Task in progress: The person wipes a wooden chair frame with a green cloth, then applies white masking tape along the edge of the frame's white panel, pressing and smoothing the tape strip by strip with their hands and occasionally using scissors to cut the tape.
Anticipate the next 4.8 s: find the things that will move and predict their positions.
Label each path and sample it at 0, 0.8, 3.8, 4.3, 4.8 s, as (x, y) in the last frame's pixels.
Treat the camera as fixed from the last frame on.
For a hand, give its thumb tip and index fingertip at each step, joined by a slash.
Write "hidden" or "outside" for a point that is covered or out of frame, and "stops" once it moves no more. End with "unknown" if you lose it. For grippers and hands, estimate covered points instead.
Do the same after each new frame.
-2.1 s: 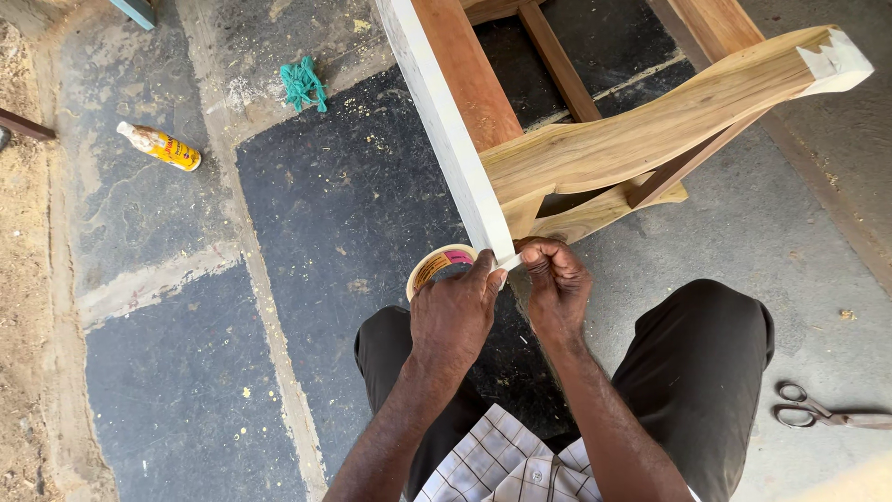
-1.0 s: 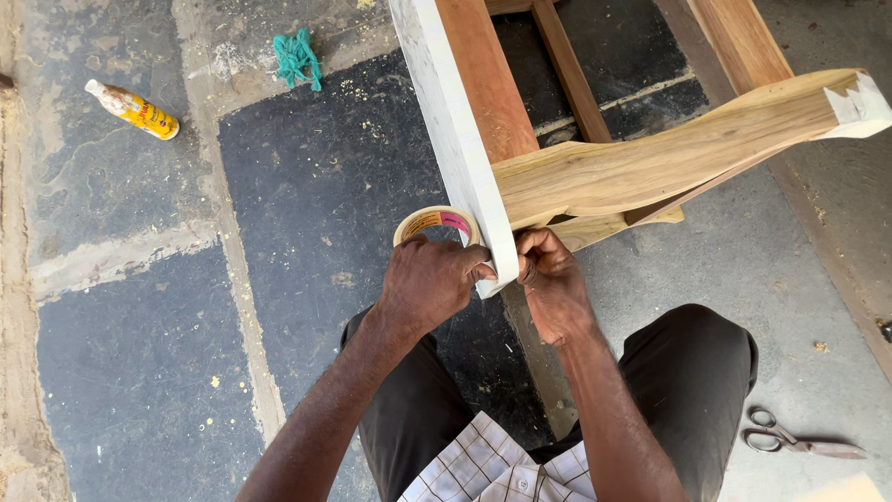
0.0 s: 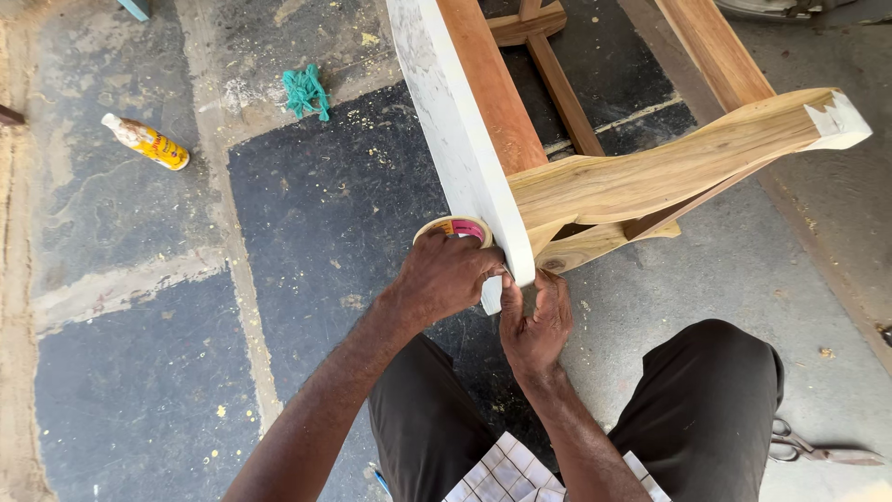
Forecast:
masking tape roll: (454, 237) (445, 285) hidden hidden (401, 250)
left hand: (484, 276)/(493, 271) (448, 277)/(460, 301) unknown
right hand: (508, 280)/(528, 272) (540, 294)/(544, 280) (515, 279)/(515, 274) (506, 281)/(513, 284) (509, 303)/(512, 297)

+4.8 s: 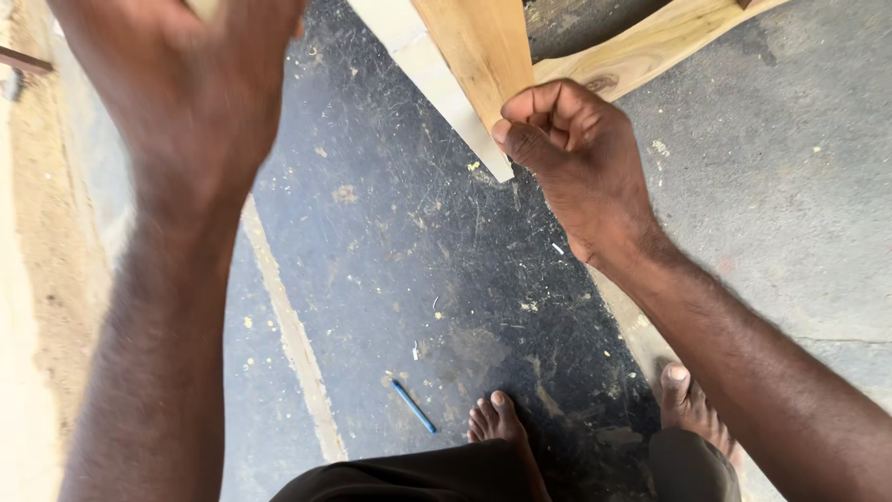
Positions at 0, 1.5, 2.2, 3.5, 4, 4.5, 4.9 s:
masking tape roll: (203, 7) outside outside outside outside outside hidden
metal scissors: hidden hidden hidden hidden outside outside (599, 198)
left hand: outside (375, 57)/outside (349, 87)/outside (378, 53)/outside (379, 87)/outside (425, 391)/(414, 383) (507, 393)/(501, 394)
right hand: (497, 122)/(504, 113) (381, 92)/(414, 76) (338, 128)/(393, 87) (647, 366)/(674, 368) outside outside (589, 195)/(590, 171)

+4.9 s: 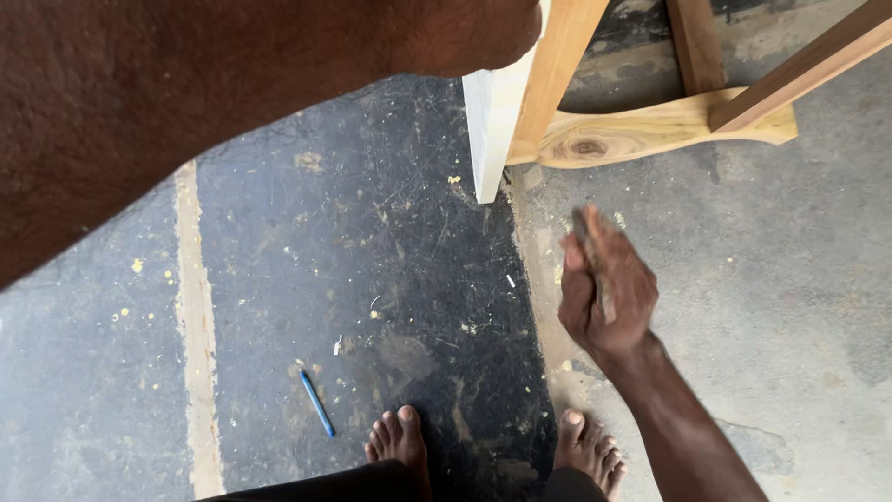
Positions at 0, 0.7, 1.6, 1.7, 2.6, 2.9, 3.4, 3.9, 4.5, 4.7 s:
masking tape roll: hidden hidden hidden hidden hidden hidden hidden hidden (434, 219) (421, 207)
metal scissors: (595, 262) (590, 165) (559, 159) (582, 177) (566, 128) (581, 129) (584, 124) (594, 281) hidden hidden
left hand: (410, 419)/(403, 419) (429, 428)/(425, 418) (430, 435)/(425, 422) (428, 430)/(423, 420) (413, 421)/(403, 418) (410, 418)/(397, 419) (412, 424)/(403, 421) (413, 416)/(404, 407) (478, 265)/(467, 150) (484, 269)/(471, 136)
right hand: (578, 255)/(590, 235) (557, 161)/(549, 188) (540, 161)/(536, 139) (556, 178)/(559, 138) (565, 151)/(554, 120) (586, 145)/(574, 115) (588, 121)/(570, 86) (581, 293)/(595, 262) (548, 282)/(536, 224) (508, 244)/(507, 212)

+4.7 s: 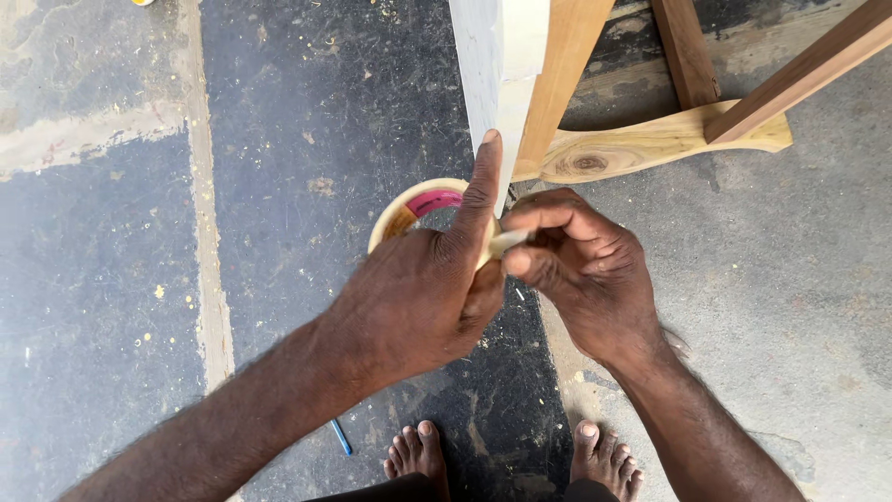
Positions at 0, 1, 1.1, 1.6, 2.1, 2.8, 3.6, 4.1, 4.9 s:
masking tape roll: (432, 226) (447, 34) (447, 41) (439, 153) (433, 185) (386, 66) (381, 31) (383, 22) (396, 15)
left hand: (493, 281)/(476, 160) (518, 90)/outside (513, 89)/outside (454, 170)/(423, 59) (504, 241)/(469, 87) (500, 98)/(480, 44) (480, 89)/(480, 40) (481, 92)/(477, 42) (483, 93)/(481, 55)
right hand: (514, 257)/(512, 228) (537, 93)/(545, 86) (534, 90)/(546, 81) (563, 97)/(578, 67) (558, 216)/(585, 133) (573, 62)/(562, 59) (540, 47)/(535, 44) (538, 52)/(533, 47) (534, 8)/(537, 52)

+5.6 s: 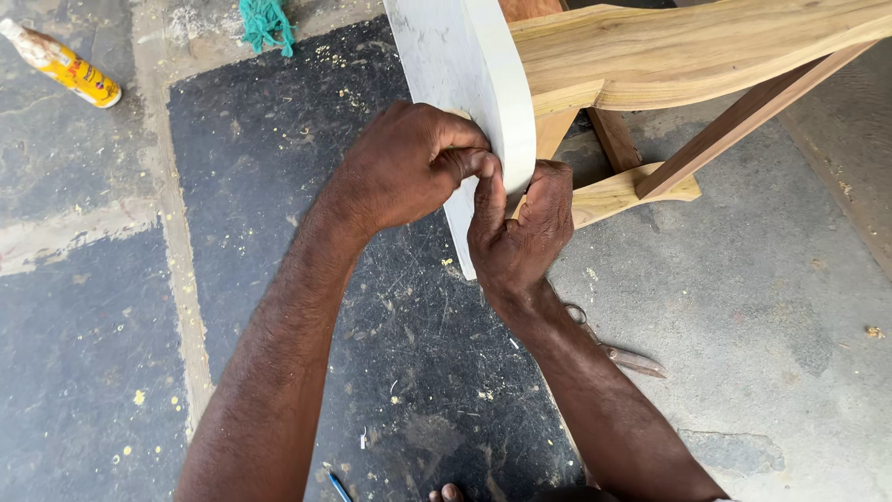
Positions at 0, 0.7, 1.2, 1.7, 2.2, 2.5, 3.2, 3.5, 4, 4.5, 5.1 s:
masking tape roll: (429, 148) (419, 213) (432, 218) (434, 133) (422, 181) (416, 207) (402, 264) (444, 270) (412, 205) (408, 159) (441, 139)
left hand: (452, 157)/(463, 161) (439, 225)/(421, 138) (521, 251)/(486, 210) (492, 180)/(482, 168) (481, 157)/(474, 164) (451, 127)/(459, 146) (443, 288)/(411, 177) (493, 316)/(478, 211) (488, 211)/(468, 186) (476, 189)/(461, 181) (469, 168)/(466, 173)
right hand: (487, 160)/(511, 171) (520, 218)/(553, 189) (543, 229)/(548, 231) (528, 144)/(531, 152) (524, 128)/(514, 144) (484, 134)/(510, 146) (503, 266)/(508, 227) (501, 280)/(505, 276) (535, 188)/(529, 189) (514, 165)/(512, 173) (512, 135)/(506, 149)

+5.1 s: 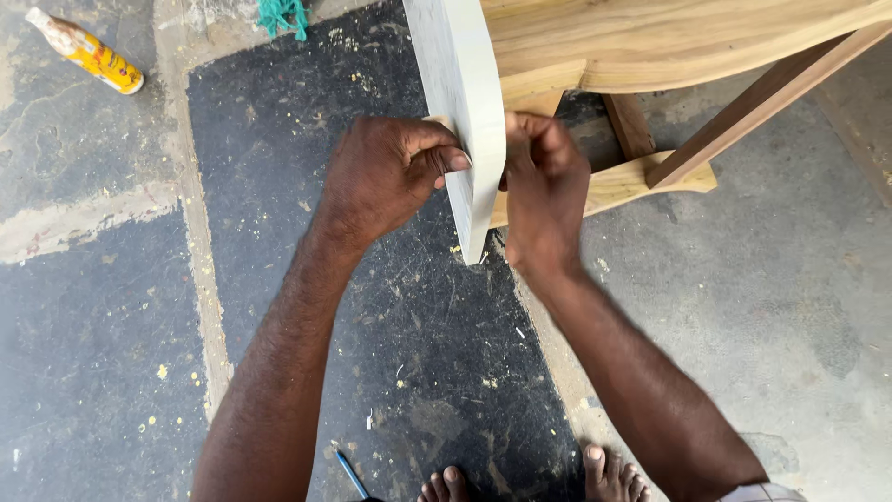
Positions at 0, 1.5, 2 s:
masking tape roll: (436, 124) (420, 180) (420, 175)
left hand: (465, 155)/(463, 160) (456, 175)/(452, 173) (475, 178)/(446, 159)
right hand: (509, 121)/(502, 135) (489, 179)/(485, 159) (501, 206)/(494, 193)

